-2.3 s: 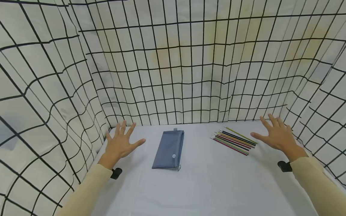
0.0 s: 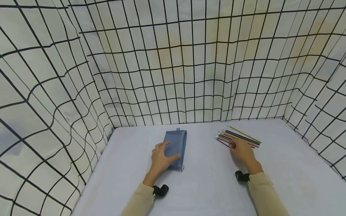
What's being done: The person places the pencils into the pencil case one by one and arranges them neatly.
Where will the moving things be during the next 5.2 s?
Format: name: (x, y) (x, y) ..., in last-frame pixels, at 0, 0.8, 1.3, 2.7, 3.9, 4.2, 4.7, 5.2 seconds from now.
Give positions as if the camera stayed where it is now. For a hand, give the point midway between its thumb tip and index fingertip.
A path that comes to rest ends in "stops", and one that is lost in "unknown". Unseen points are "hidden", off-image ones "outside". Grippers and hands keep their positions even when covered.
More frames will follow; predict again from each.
red pencil: (231, 148) (227, 153) (225, 153) (208, 152) (191, 150) (188, 148) (185, 148) (182, 148)
right hand: (222, 146) (218, 149) (215, 150) (200, 147) (184, 146) (180, 144) (177, 143) (175, 142)

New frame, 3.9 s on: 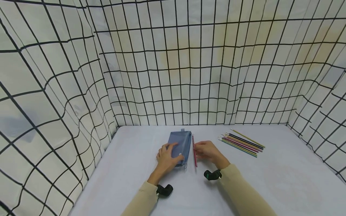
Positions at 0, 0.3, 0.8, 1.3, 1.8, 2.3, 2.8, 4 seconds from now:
red pencil: (195, 151) (191, 149) (188, 148) (186, 149) hidden hidden hidden hidden
right hand: (187, 146) (184, 145) (181, 143) (179, 143) (182, 144) (196, 143) (212, 141) (228, 146)

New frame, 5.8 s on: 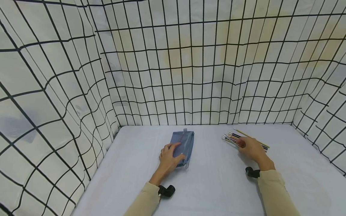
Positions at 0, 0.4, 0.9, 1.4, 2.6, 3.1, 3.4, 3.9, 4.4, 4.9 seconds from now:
green pencil: (239, 148) (241, 148) (238, 145) (236, 145) (224, 145) (217, 149) (212, 150) (203, 152) (195, 150) (191, 149)
right hand: (231, 147) (230, 144) (230, 141) (227, 140) (217, 140) (211, 143) (206, 145) (198, 147) (189, 145) (185, 144)

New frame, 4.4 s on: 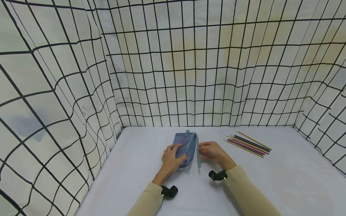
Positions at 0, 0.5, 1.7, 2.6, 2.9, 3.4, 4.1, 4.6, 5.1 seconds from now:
right hand: (192, 147) (188, 145) (184, 144) (188, 145) (199, 144) (215, 143) (230, 143) (234, 145) (234, 147)

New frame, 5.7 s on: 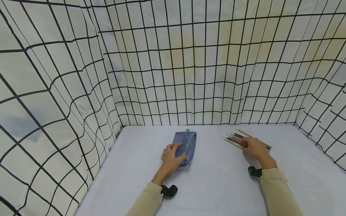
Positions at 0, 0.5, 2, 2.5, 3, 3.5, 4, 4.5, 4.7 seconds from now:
yellow pencil: (242, 148) (242, 146) (238, 144) (235, 144) (231, 145) (225, 146) (218, 147) (209, 152) (205, 153)
right hand: (234, 146) (233, 145) (229, 139) (227, 139) (223, 140) (218, 141) (211, 142) (201, 146) (197, 149)

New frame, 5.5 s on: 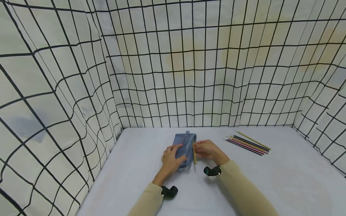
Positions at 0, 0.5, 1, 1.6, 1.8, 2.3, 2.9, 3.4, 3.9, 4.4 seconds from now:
right hand: (187, 146) (185, 145) (184, 145) (183, 147) (186, 147) (203, 144) (218, 138) (230, 141) (236, 145) (237, 147)

